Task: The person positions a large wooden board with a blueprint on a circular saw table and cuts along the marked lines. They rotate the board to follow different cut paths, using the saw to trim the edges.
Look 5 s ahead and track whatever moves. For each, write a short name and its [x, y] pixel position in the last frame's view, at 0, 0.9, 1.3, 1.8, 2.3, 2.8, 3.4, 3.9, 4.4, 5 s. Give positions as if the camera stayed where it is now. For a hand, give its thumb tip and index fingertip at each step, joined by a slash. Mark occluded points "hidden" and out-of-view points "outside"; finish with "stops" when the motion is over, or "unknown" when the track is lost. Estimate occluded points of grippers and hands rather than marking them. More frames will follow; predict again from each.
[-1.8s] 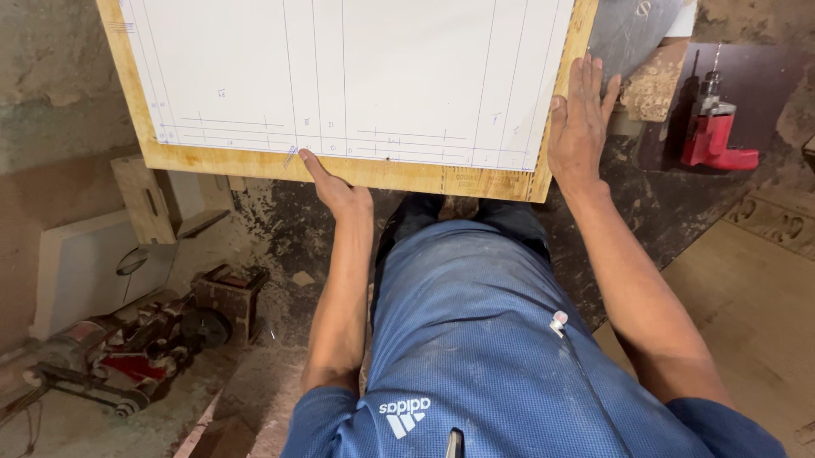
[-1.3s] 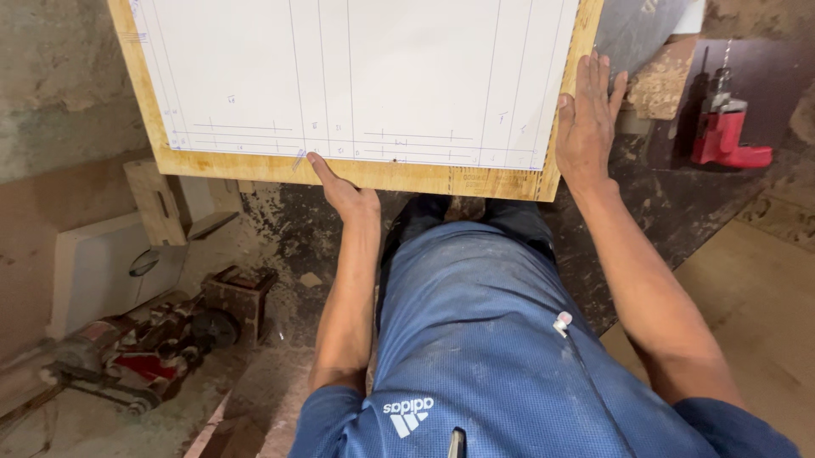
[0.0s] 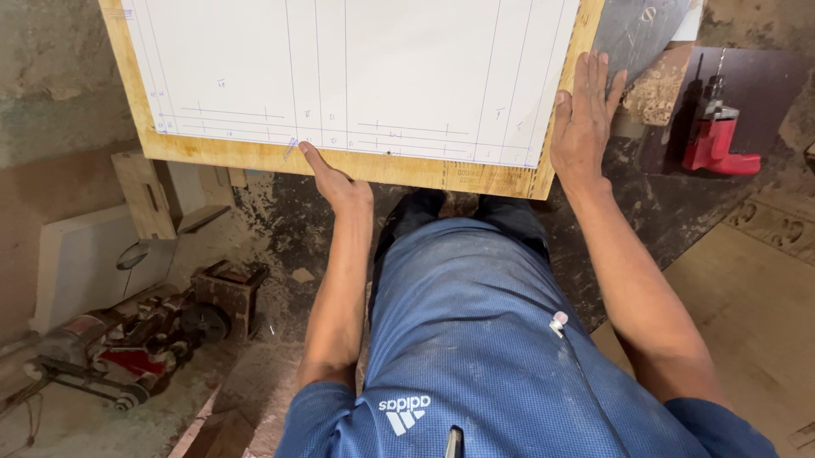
wooden board with white blueprint: [352, 65] [349, 55] [349, 42] [354, 51] [354, 50] [356, 47] [348, 36] [348, 42] [350, 48] [342, 60]
left hand: [301, 146]/[315, 132] [300, 141]/[316, 123] [302, 150]/[319, 130] [303, 146]/[319, 127] [303, 141]/[318, 124] [302, 136]/[317, 119] [302, 145]/[319, 123] [299, 138]/[314, 122] [298, 132]/[314, 115] [295, 112]/[311, 105]
right hand: [563, 92]/[586, 56] [565, 84]/[586, 46] [570, 77]/[588, 39] [570, 78]/[589, 39] [571, 77]/[593, 38] [572, 74]/[593, 34] [571, 67]/[592, 28] [570, 67]/[590, 28] [569, 69]/[591, 30] [550, 109]/[562, 74]

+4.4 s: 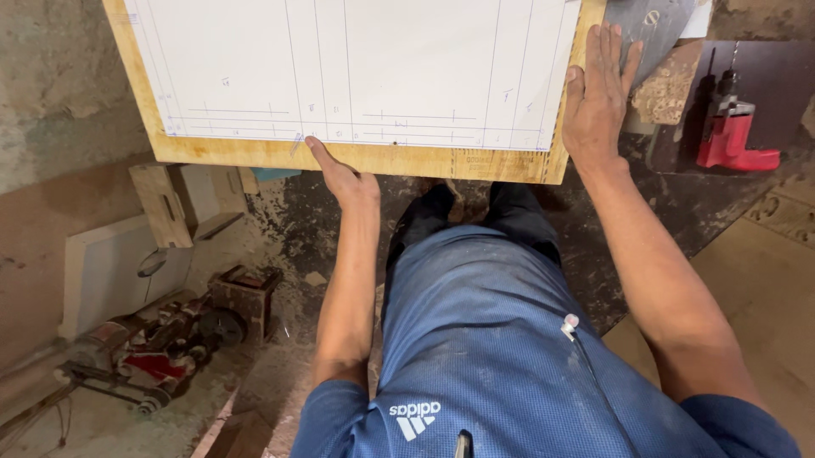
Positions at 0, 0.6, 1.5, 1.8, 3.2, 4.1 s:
left hand: [308, 142]/[323, 125] [304, 123]/[319, 115] [300, 132]/[315, 115] [306, 127]/[318, 112] [306, 112]/[316, 99] [307, 112]/[318, 100]
right hand: [575, 71]/[596, 31] [556, 111]/[568, 76] [558, 108]/[569, 74] [556, 110]/[568, 75] [559, 105]/[573, 72] [559, 102]/[572, 68]

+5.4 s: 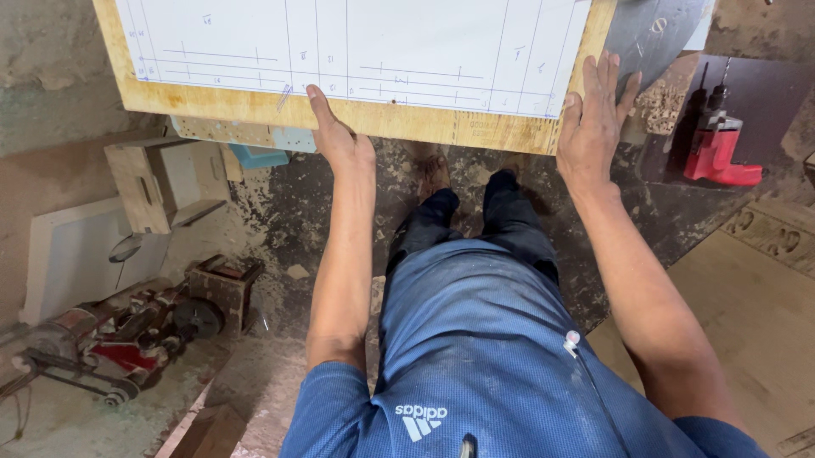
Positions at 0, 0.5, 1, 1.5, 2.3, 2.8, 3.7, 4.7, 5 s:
wooden board with white blueprint: [353, 43] [352, 43] [352, 21] [355, 14] [351, 35] [353, 36] [353, 42] stops
left hand: [312, 90]/[317, 75] [312, 90]/[320, 77] [310, 84]/[320, 70] [310, 85]/[325, 71] [311, 79]/[319, 64] [312, 77]/[321, 62] [313, 75]/[322, 58] [311, 72]/[322, 54] [312, 69]/[321, 51]

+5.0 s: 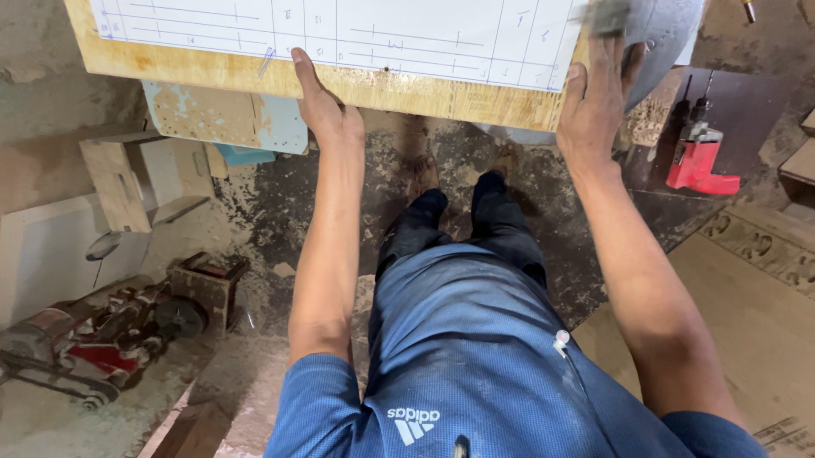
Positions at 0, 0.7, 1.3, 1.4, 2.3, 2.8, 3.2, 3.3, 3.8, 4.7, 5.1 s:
left hand: [296, 57]/[306, 40] [292, 52]/[301, 34] [296, 50]/[308, 33] [297, 50]/[309, 32] [301, 49]/[311, 30] [300, 46]/[312, 30] [301, 44]/[311, 30] [301, 43]/[311, 28] [299, 38]/[311, 22] stops
right hand: [577, 68]/[596, 28] [577, 62]/[596, 26] [582, 61]/[597, 29] [582, 60]/[602, 23] [590, 50]/[609, 12] [588, 56]/[612, 17] [594, 55]/[617, 18] [594, 54]/[616, 18] [592, 52]/[620, 11] [596, 49]/[628, 7] [601, 44]/[625, 2]

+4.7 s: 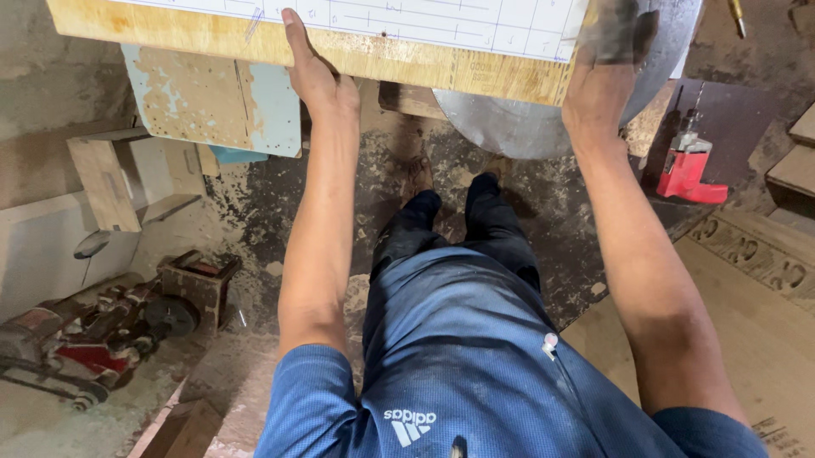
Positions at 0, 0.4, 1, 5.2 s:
wooden board with white blueprint: [326, 18] [325, 19] [324, 20] [430, 141]
left hand: [287, 24]/[298, 11] [287, 25]/[301, 8] [288, 22]/[302, 9] [305, 312]/[308, 315]

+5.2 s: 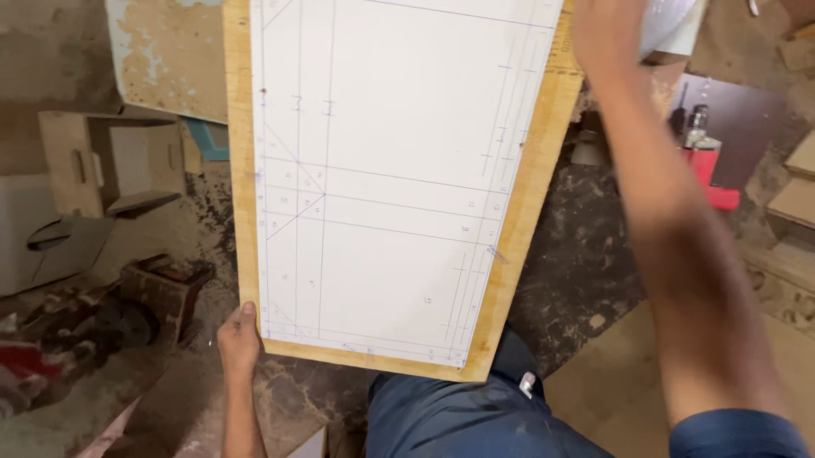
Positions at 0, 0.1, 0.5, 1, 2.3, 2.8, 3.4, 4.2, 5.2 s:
wooden board with white blueprint: [392, 146] [383, 149] [393, 146] [391, 148] [385, 140] [393, 139] [395, 136] [392, 132] [389, 129]
left hand: [245, 306]/[249, 310] [239, 301]/[241, 306] [236, 288]/[241, 296] [234, 289]/[239, 297] [227, 288]/[237, 302] [239, 285]/[249, 297] [243, 288]/[253, 297] [236, 281]/[245, 290] [231, 276]/[239, 288]

